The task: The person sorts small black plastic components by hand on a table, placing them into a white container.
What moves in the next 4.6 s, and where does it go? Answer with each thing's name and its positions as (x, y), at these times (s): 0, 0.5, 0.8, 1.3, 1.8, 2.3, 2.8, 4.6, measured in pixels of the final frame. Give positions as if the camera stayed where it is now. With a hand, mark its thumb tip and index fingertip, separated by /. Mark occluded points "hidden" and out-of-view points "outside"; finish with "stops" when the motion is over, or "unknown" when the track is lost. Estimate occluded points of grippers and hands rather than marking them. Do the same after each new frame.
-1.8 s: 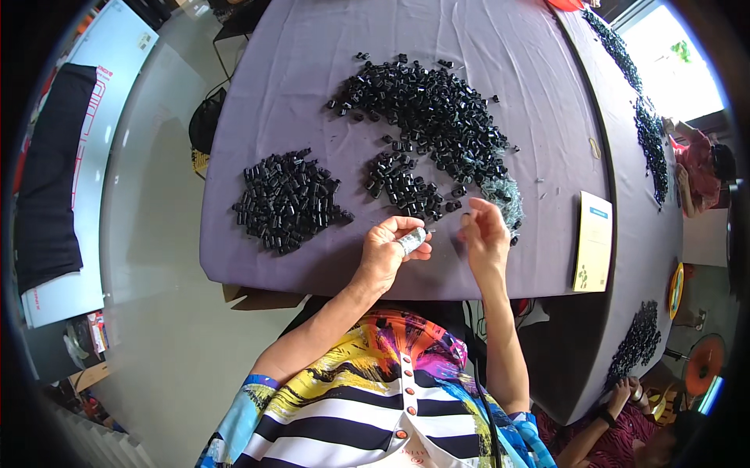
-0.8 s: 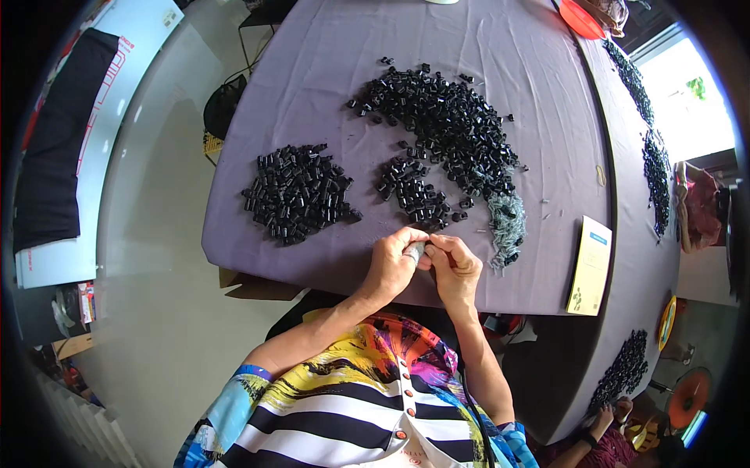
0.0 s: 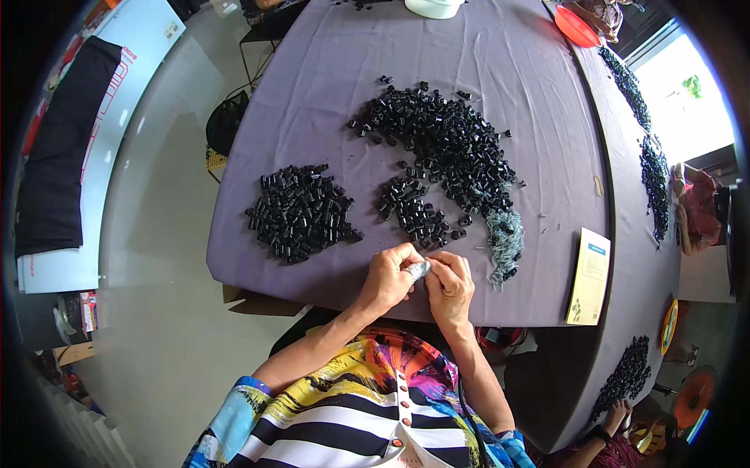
left hand: (423, 265)/(420, 268) (418, 266)/(420, 270) (419, 259)/(423, 256) (358, 218)/(353, 216) (418, 216)/(417, 208) (406, 244)/(422, 230) (390, 205)/(398, 195) (426, 226)/(424, 187)
right hand: (431, 271)/(429, 261) (426, 272)/(427, 265) (428, 272)/(429, 266) (479, 254)/(478, 247) (462, 258)/(464, 253) (464, 261)/(466, 256) (465, 260)/(467, 253) (463, 255)/(465, 252)

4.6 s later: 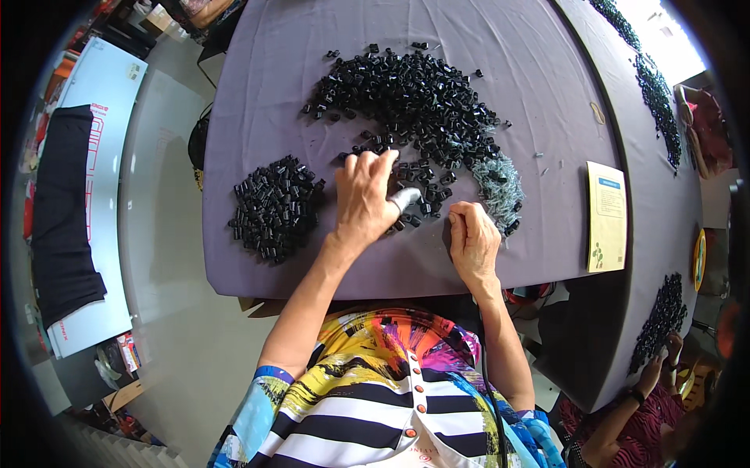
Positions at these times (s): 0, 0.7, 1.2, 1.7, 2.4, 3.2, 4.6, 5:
left hand: (410, 192)/(395, 153) (380, 207)/(383, 200) (380, 199)/(393, 182) (362, 191)/(366, 174) (384, 188)/(395, 178) (327, 173)/(336, 155) (395, 197)/(414, 183) (369, 149)/(377, 138)

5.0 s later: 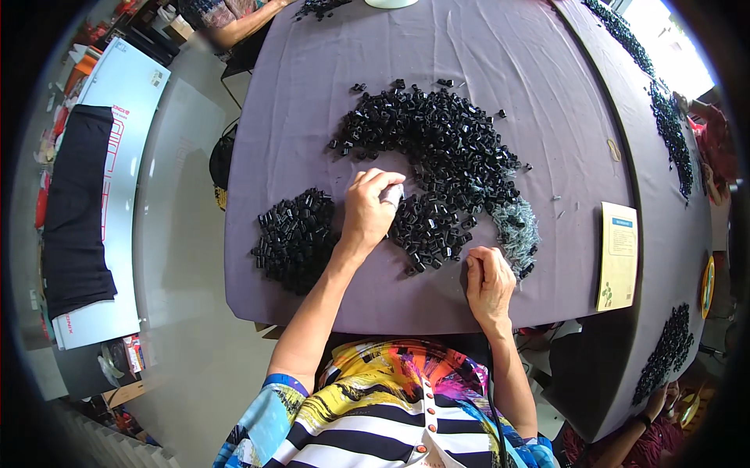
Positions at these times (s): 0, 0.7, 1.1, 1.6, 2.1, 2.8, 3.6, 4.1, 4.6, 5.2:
small black plastic component with pin: hidden hidden hidden hidden (441, 264) (433, 274) (420, 267) (436, 278) (439, 270) (441, 279)
small black plastic cap: hidden hidden hidden hidden hidden hidden hidden (468, 238) (458, 272) (444, 279)
left hand: (392, 188)/(400, 178) (412, 174)/(409, 171) (418, 180)/(416, 178) (429, 185)/(425, 185) (424, 252)/(431, 245) (425, 271)/(425, 267) (415, 274)/(419, 267) (423, 274)/(429, 264) (431, 269)/(435, 258) (430, 281)/(439, 272)

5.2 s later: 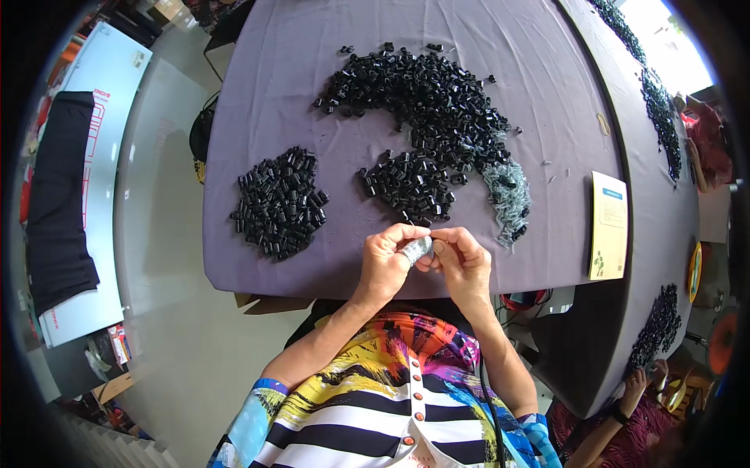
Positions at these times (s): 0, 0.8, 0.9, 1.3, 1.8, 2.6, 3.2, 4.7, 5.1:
left hand: (419, 242)/(428, 232) (424, 243)/(427, 238) (426, 243)/(426, 241) (432, 242)/(428, 241) (428, 242)/(427, 247) (424, 251)/(427, 242) (325, 217)/(323, 208) (400, 148)/(408, 138) (390, 142)/(393, 134)
right hand: (434, 245)/(431, 238) (435, 250)/(431, 235) (436, 251)/(433, 235) (440, 252)/(438, 235) (434, 251)/(434, 242) (467, 252)/(466, 245) (500, 244)/(497, 236) (463, 228)/(465, 225) (461, 227)/(460, 220)

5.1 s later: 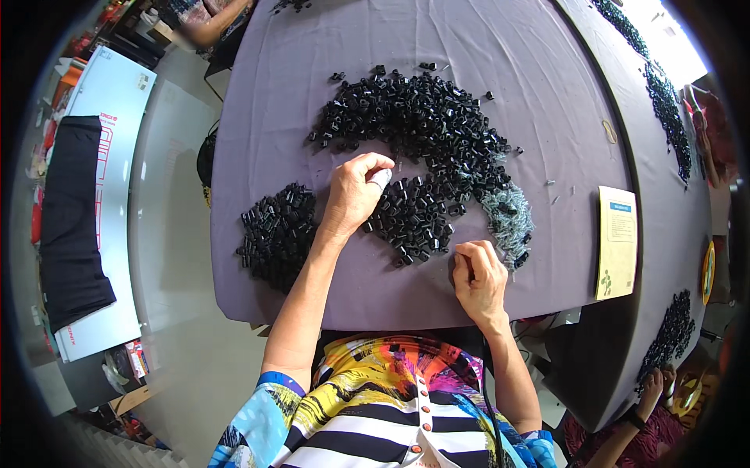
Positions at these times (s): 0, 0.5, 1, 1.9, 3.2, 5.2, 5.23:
small black plastic component with pin: hidden hidden hidden (423, 268) (381, 266) hidden hidden
left hand: (387, 172)/(390, 163) (405, 182)/(406, 177) (408, 180)/(412, 177) (413, 265)/(421, 255) (371, 268)/(375, 260) (407, 271)/(411, 267) (406, 271)/(410, 268)
right hand: (462, 256)/(460, 250) (461, 254)/(460, 248) (463, 251)/(460, 244) (433, 270)/(430, 266) (412, 273)/(409, 260) (422, 281)/(413, 266) (423, 281)/(413, 267)

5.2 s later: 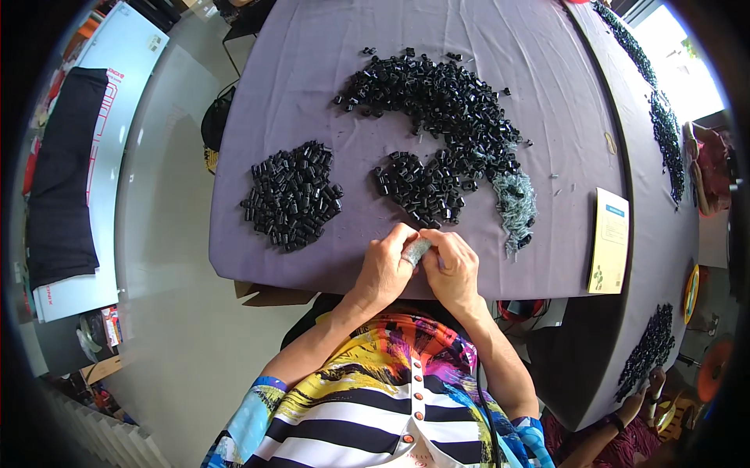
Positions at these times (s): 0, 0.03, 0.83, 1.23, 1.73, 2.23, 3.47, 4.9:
small black plastic component with pin: hidden hidden hidden hidden hidden hidden (434, 227) (423, 248)
left hand: (414, 240)/(419, 238) (414, 241)/(417, 239) (415, 249)/(419, 253) (413, 250)/(417, 241) (349, 207)/(345, 199) (368, 203)/(367, 196) (417, 230)/(427, 228) (409, 250)/(424, 243)
right hand: (428, 252)/(423, 234) (429, 252)/(422, 235) (424, 252)/(422, 245) (448, 243)/(445, 238) (470, 183)/(469, 178) (426, 143)/(422, 142) (444, 234)/(443, 234) (432, 249)/(435, 241)

